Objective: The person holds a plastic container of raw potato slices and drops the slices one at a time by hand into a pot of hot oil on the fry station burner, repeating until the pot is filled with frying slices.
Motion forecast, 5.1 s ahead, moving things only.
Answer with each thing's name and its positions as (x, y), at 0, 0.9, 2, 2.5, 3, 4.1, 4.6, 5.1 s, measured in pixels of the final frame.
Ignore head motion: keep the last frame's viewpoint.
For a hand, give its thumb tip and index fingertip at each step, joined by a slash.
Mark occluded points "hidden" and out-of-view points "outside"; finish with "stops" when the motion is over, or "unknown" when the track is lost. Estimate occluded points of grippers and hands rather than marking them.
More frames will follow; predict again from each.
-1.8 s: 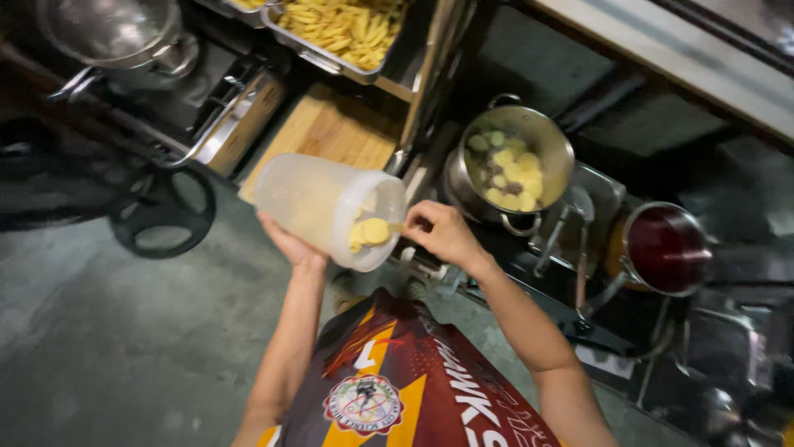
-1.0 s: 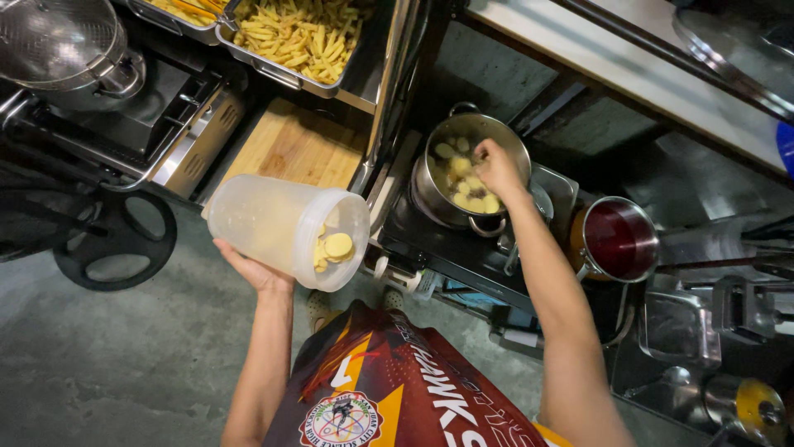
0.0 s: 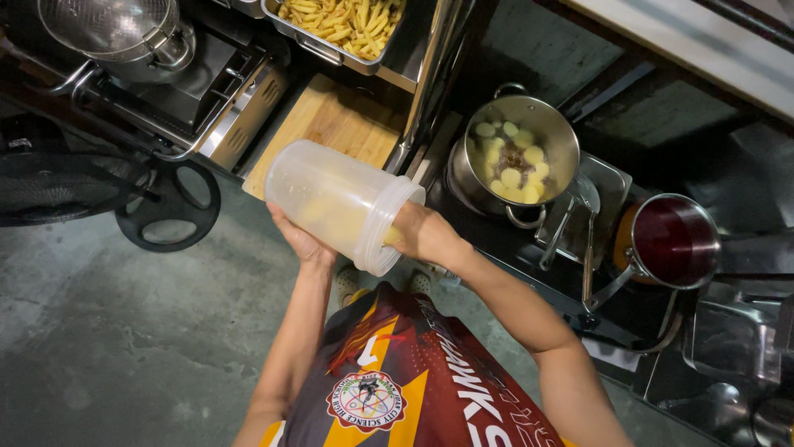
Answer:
translucent plastic container: (342, 205) (345, 209) (299, 232) (320, 237) (328, 233) (309, 223) (322, 228) (323, 227)
round potato slice: (392, 236) (388, 236) (522, 164) hidden hidden hidden hidden hidden
round potato slice: hidden hidden hidden hidden (369, 250) (501, 166) (518, 158) (522, 156)
left hand: (267, 206)/(297, 175) (270, 209)/(297, 179) (242, 254)/(264, 214) (259, 261)/(276, 223) (258, 245)/(285, 207) (244, 234)/(269, 196) (257, 242)/(278, 201) (259, 241)/(281, 202)
right hand: (391, 243)/(378, 212) (399, 241)/(400, 234) (522, 167)/(524, 159) (439, 219)/(434, 206) (377, 252)/(365, 232) (502, 173)/(495, 166) (526, 165)/(522, 155) (522, 165)/(521, 155)

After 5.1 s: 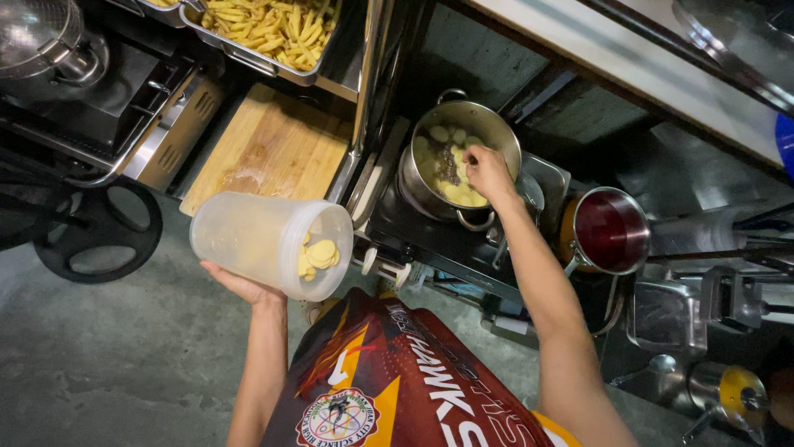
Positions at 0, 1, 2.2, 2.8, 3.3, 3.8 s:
translucent plastic container: (272, 243) (292, 232) (277, 238) stops
round potato slice: hidden hidden (462, 155) (476, 169) (470, 155) hidden
left hand: (200, 265)/(222, 220) (212, 242)/(232, 203) (203, 257)/(230, 212) (200, 260)/(226, 215) (199, 258)/(226, 213) (199, 253)/(222, 211)
right hand: (469, 167)/(467, 158) (325, 251)/(311, 230) (466, 165)/(462, 155) (465, 182)/(467, 173) (474, 165)/(470, 154) (447, 161)/(444, 148)

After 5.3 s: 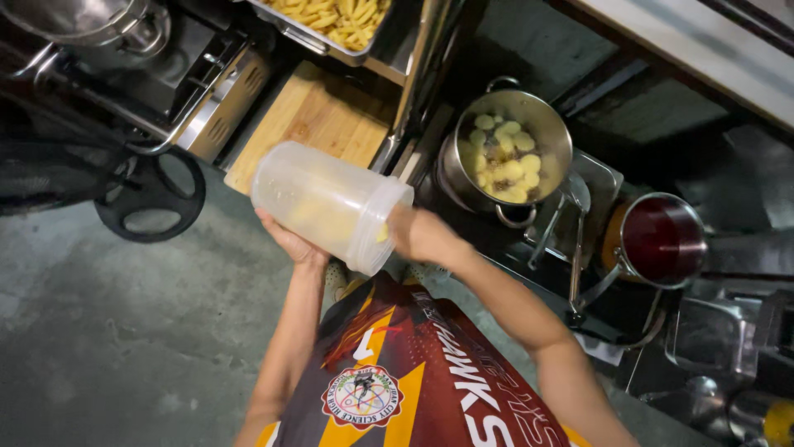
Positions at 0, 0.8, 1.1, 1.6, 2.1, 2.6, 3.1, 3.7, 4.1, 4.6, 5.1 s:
translucent plastic container: (330, 206) (309, 211) (319, 204) (341, 198) (310, 190) (325, 187) (324, 191) (321, 195) (310, 198) (311, 200) (333, 193)
round potato slice: (383, 232) (497, 171) hidden hidden hidden hidden hidden hidden hidden hidden hidden
round potato slice: hidden hidden hidden hidden hidden hidden hidden (373, 214) (494, 145) (517, 157) hidden
left hand: (254, 212)/(281, 176) (243, 220)/(267, 183) (252, 212)/(278, 175) (264, 195)/(291, 165) (229, 196)/(263, 159) (242, 187)/(276, 153) (241, 191)/(275, 159) (242, 199)/(270, 168) (238, 205)/(264, 170) (238, 207)/(267, 170) (253, 194)/(283, 162)
right hand: (401, 235)/(388, 223) (499, 174)/(493, 165) (417, 211)/(408, 201) (310, 203)/(300, 187) (358, 232)/(344, 207) (371, 235)/(349, 209) (367, 233)/(354, 213) (379, 224)/(373, 213) (494, 153)/(496, 139) (527, 158)/(525, 130) (387, 233)/(379, 214)

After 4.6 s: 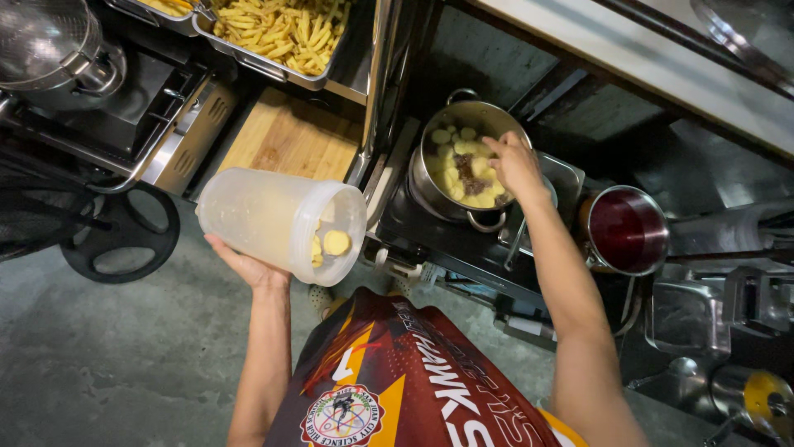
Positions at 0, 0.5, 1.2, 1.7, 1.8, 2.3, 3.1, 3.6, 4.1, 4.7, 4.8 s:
translucent plastic container: (282, 225) (303, 216) (301, 219) (298, 221) (295, 224) (294, 225) (312, 216) (308, 222) (299, 221) (299, 226) (293, 226)
round potato slice: hidden (356, 243) (353, 245) (363, 240) (390, 208) (488, 156) hidden hidden hidden hidden hidden
left hand: (205, 239)/(233, 199) (220, 224)/(249, 189) (219, 227)/(247, 193) (217, 232)/(238, 198) (216, 234)/(240, 198) (215, 235)/(243, 197) (231, 221)/(255, 190) (228, 225)/(247, 193) (218, 231)/(244, 197) stops
right hand: (490, 165)/(485, 139) (360, 250)/(351, 232) (355, 247)/(347, 234) (377, 240)/(378, 235) (408, 212)/(410, 208) (491, 158)/(492, 150) (361, 246)/(349, 231) (333, 249)/(321, 223) (341, 242)/(328, 226) (345, 245)/(332, 230) (368, 233)/(362, 225)

